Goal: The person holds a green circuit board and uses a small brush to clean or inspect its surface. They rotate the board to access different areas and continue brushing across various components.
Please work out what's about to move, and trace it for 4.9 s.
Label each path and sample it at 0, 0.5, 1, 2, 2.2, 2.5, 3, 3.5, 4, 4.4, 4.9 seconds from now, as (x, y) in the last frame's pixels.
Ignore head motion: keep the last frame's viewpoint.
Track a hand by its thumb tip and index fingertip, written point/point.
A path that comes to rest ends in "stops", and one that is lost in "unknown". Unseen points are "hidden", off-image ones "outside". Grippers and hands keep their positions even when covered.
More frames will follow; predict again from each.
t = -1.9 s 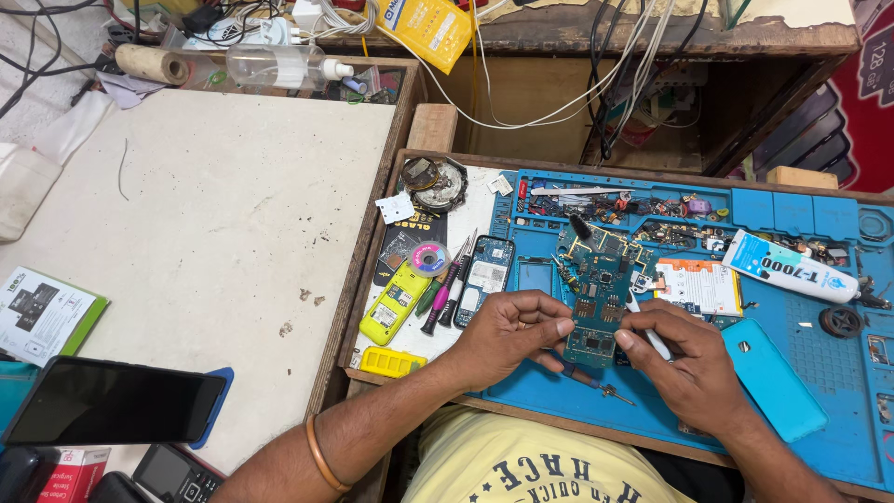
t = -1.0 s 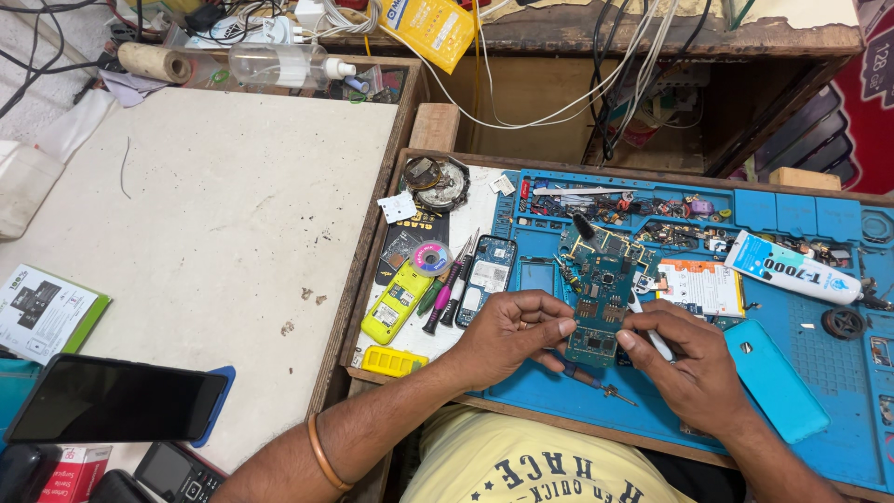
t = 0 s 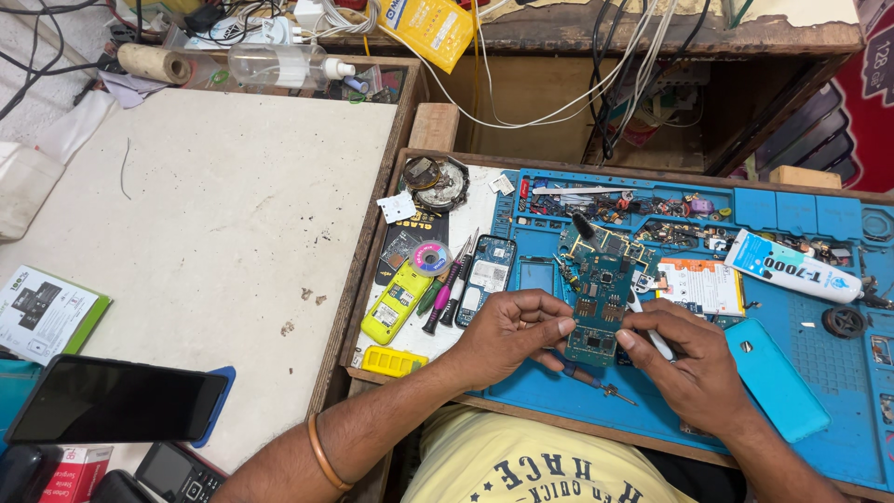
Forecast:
green circuit board: (599, 310) (601, 311) (601, 310) (602, 310) (601, 309) (586, 291) stops
grey and white toothbrush: (637, 310) (637, 311) (637, 310) (638, 310) (637, 310) (628, 308) (628, 309) (636, 296) stops
left hand: (565, 326)/(573, 322) (566, 327)/(574, 322) (565, 326)/(574, 322) (568, 331)/(573, 321) (567, 330)/(574, 319) (557, 313)/(562, 302) stops
right hand: (624, 340)/(619, 329) (623, 340)/(618, 328) (623, 340)/(618, 328) (625, 340)/(620, 331) (624, 339)/(619, 331) (618, 348)/(613, 332) (612, 357)/(613, 335) (614, 357)/(616, 321) (613, 359)/(619, 300) (611, 361)/(615, 306) (611, 363)/(617, 312)

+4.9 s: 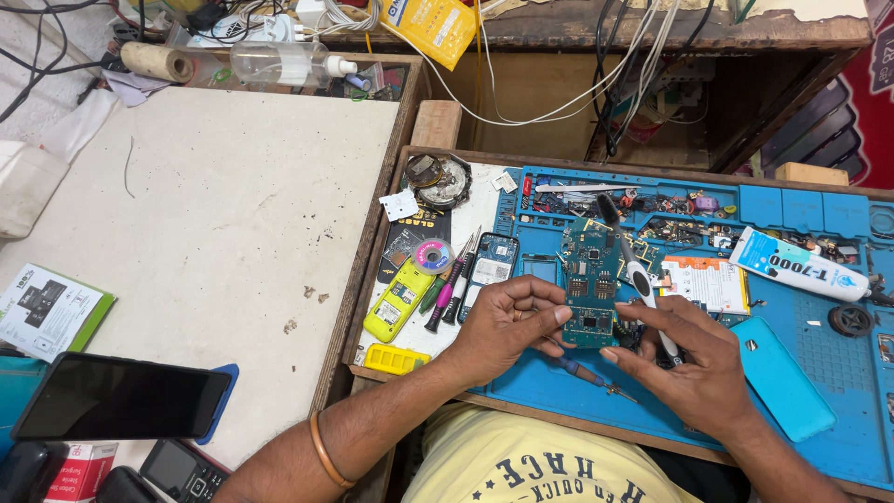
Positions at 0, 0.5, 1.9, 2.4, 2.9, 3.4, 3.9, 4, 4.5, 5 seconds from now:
green circuit board: (592, 289) (590, 288) (610, 312) (598, 311) (598, 313) (593, 315) (566, 264) (565, 263) (556, 262) (558, 260)
grey and white toothbrush: (644, 289) (640, 293) (651, 274) (647, 347) (649, 347) (656, 312) (659, 284) stops
left hand: (561, 315)/(566, 303) (561, 316)/(566, 304) (557, 307)/(566, 292) (558, 313)/(560, 287) (562, 320)/(567, 299) (559, 321)/(568, 306) (536, 269)/(539, 266) (535, 269)/(539, 266) (529, 267)/(529, 266) (530, 266)/(529, 264)
right hand: (614, 360)/(620, 308) (614, 357)/(619, 302) (644, 317)/(644, 302) (638, 358)/(637, 353) (632, 356)/(637, 353) (635, 343)/(644, 327) (634, 338)/(645, 304) stops

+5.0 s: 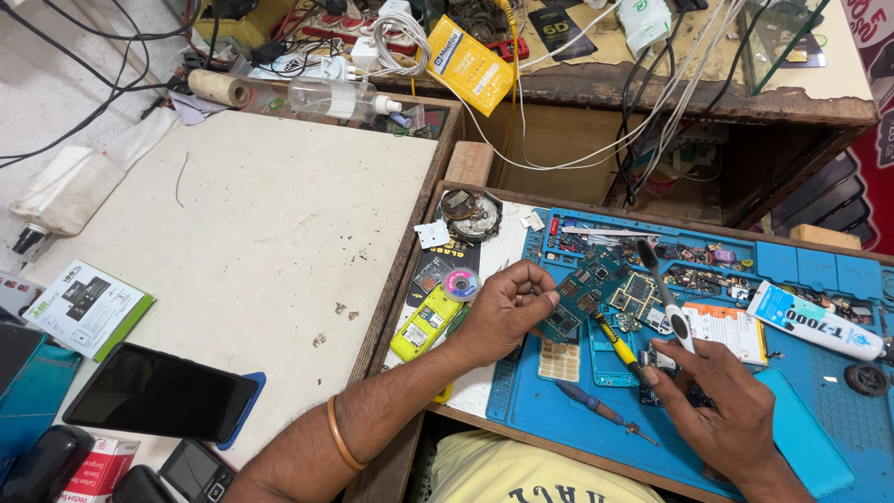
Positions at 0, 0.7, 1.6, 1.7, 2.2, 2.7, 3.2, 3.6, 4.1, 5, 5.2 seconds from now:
green circuit board: (581, 295) (581, 291) (581, 288) (581, 287) (578, 279) (580, 282) (579, 282) (578, 281) (579, 281) (633, 331) (636, 334)
grey and white toothbrush: (677, 323) (679, 323) (674, 320) (674, 319) (681, 331) (668, 326) (667, 326) (660, 323) (631, 343) (672, 349) (671, 338)
left hand: (554, 298)/(552, 297) (552, 297)/(550, 293) (556, 299)/(555, 293) (554, 296)/(555, 292) (548, 286)/(550, 279) (551, 289)/(552, 282) (551, 291)/(551, 285) (551, 291)/(550, 284) (547, 285)/(550, 279) (600, 335)/(604, 327) (610, 344)/(612, 337)
right hand: (651, 377)/(662, 342) (681, 367)/(669, 331) (678, 359)/(680, 319) (678, 360)/(679, 320) (680, 363)/(674, 337) (674, 363)/(678, 319) (673, 362)/(673, 315) (669, 368)/(669, 317) (648, 378)/(645, 336) (658, 362)/(645, 354) (660, 358)/(648, 352)

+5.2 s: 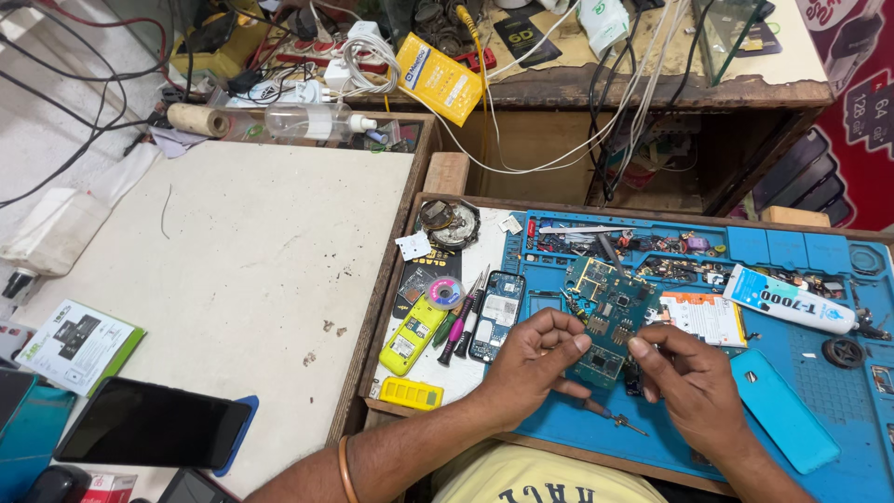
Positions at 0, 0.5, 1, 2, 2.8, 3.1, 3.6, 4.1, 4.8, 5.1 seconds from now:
green circuit board: (612, 330) (605, 337) (603, 339) (594, 326) stops
grey and white toothbrush: (647, 330) (643, 335) (643, 335) (626, 334) stops
left hand: (586, 341)/(589, 334) (580, 350)/(586, 340) (575, 355)/(581, 348) (569, 343)/(570, 341) (563, 335)/(573, 332) (562, 338)/(573, 328) (567, 346)/(574, 333) stops
right hand: (638, 351)/(627, 346) (631, 354)/(623, 351) (632, 357)/(621, 350) (619, 368)/(610, 358) stops

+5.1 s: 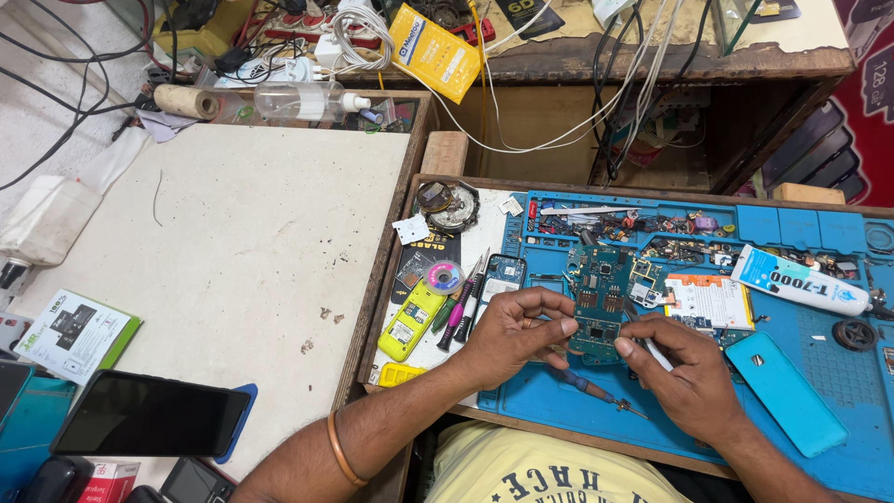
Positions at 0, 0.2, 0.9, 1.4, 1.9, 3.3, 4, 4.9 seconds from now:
grey and white toothbrush: (631, 316) (633, 316) (634, 316) (634, 316) (650, 296) (644, 304) stops
right hand: (623, 350)/(616, 339) (623, 350)/(618, 339) (624, 350)/(618, 341) (623, 351)/(618, 340) (621, 355)/(626, 310) (609, 367)/(621, 321) (612, 365)/(622, 314) (603, 365)/(618, 319)

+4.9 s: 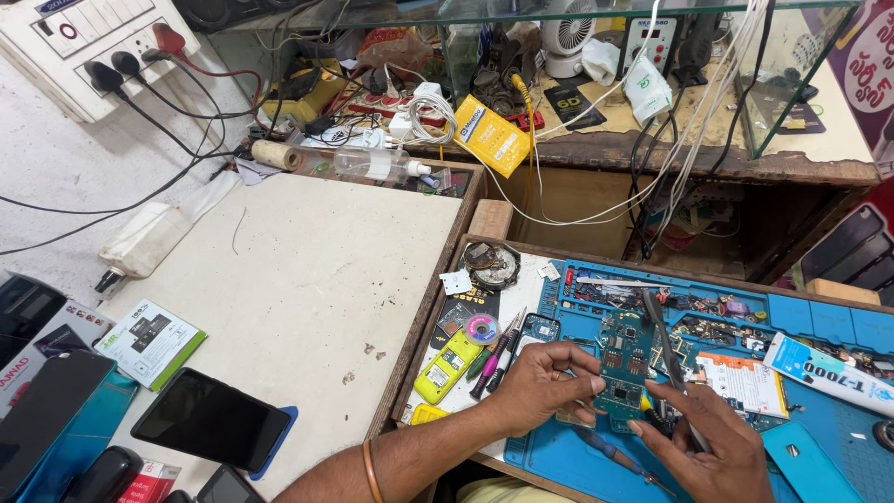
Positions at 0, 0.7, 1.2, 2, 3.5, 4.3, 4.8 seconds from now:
green circuit board: (624, 370) (625, 371) (631, 372) (648, 403) (639, 402) (590, 332) (618, 366)
grey and white toothbrush: (675, 370) (674, 371) (704, 366) (683, 369) (681, 368) (672, 381) (670, 385)
left hand: (595, 384)/(600, 374) (594, 383)/(599, 371) (597, 390)/(603, 378) (609, 413)/(616, 409) (605, 410)/(607, 411) (569, 345)/(568, 347) (589, 375)/(587, 374)
right hand: (634, 432)/(651, 387) (634, 433)/(650, 387) (666, 412)/(675, 383) (676, 404)/(676, 408) (659, 413)/(663, 401) (672, 412)/(676, 368) (673, 413)/(669, 375)

